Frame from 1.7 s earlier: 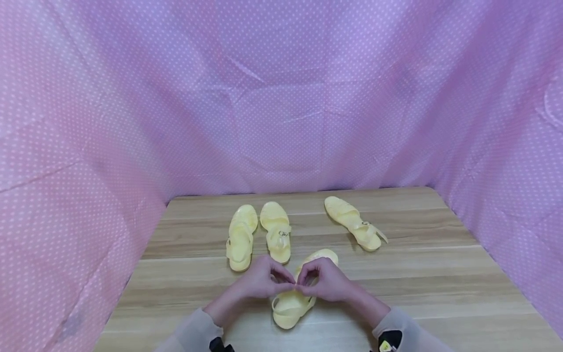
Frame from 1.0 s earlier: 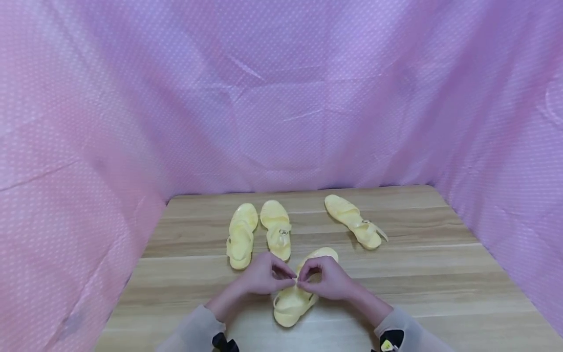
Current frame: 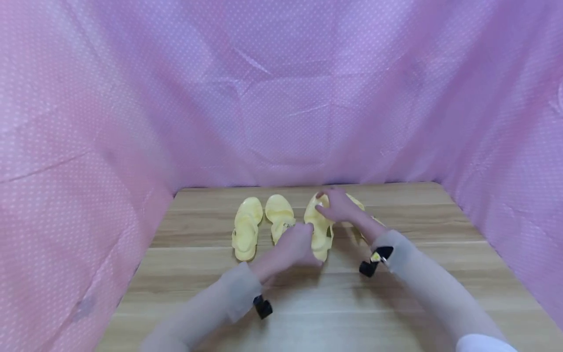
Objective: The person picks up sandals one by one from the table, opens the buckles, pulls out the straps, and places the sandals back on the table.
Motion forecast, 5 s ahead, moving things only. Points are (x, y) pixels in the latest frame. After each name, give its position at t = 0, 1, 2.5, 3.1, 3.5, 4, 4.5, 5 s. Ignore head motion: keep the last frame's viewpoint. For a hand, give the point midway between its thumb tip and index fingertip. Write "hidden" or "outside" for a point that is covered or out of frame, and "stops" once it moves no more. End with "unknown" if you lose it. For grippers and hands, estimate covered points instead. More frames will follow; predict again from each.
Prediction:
yellow sandal: (358, 206) (357, 215) (355, 216) (309, 281) (312, 282) stops
left hand: (314, 258) (335, 206) (330, 209) (276, 277) (286, 282) (326, 283) stops
right hand: (315, 204) (352, 196) (367, 229) (322, 291) (323, 294) (330, 281) stops

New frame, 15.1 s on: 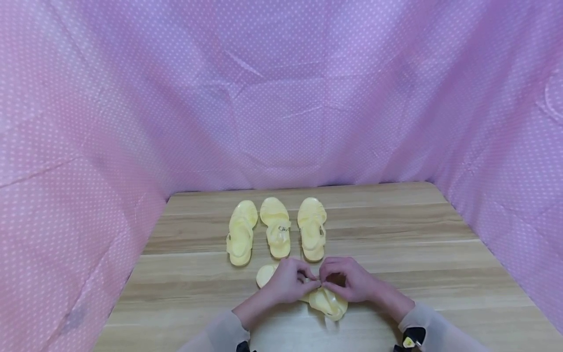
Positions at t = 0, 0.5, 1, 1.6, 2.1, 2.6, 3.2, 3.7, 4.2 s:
left hand: (316, 288) (316, 289) (315, 287) (329, 270) (318, 296) (313, 295) stops
right hand: (320, 289) (320, 289) (320, 289) (335, 264) (315, 286) stops

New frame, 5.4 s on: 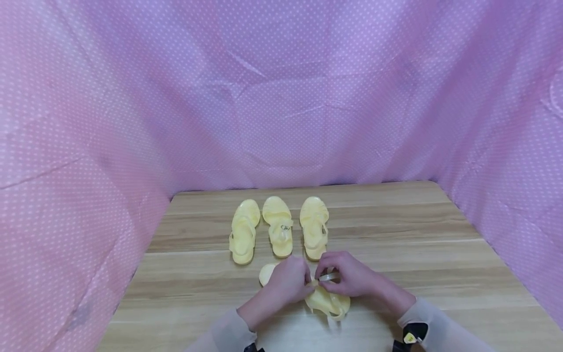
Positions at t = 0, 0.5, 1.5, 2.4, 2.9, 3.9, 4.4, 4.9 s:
left hand: (308, 291) (309, 287) (308, 287) (308, 286) (314, 280) stops

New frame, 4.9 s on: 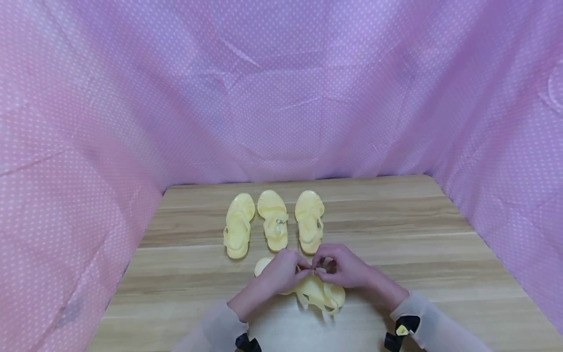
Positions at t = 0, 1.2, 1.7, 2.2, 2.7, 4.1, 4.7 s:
left hand: (313, 275) (311, 275) (312, 275) (311, 275) (310, 276) (311, 276) (266, 268)
right hand: (313, 275) (313, 276) (314, 276) (316, 276) (314, 277) (315, 277) (321, 305)

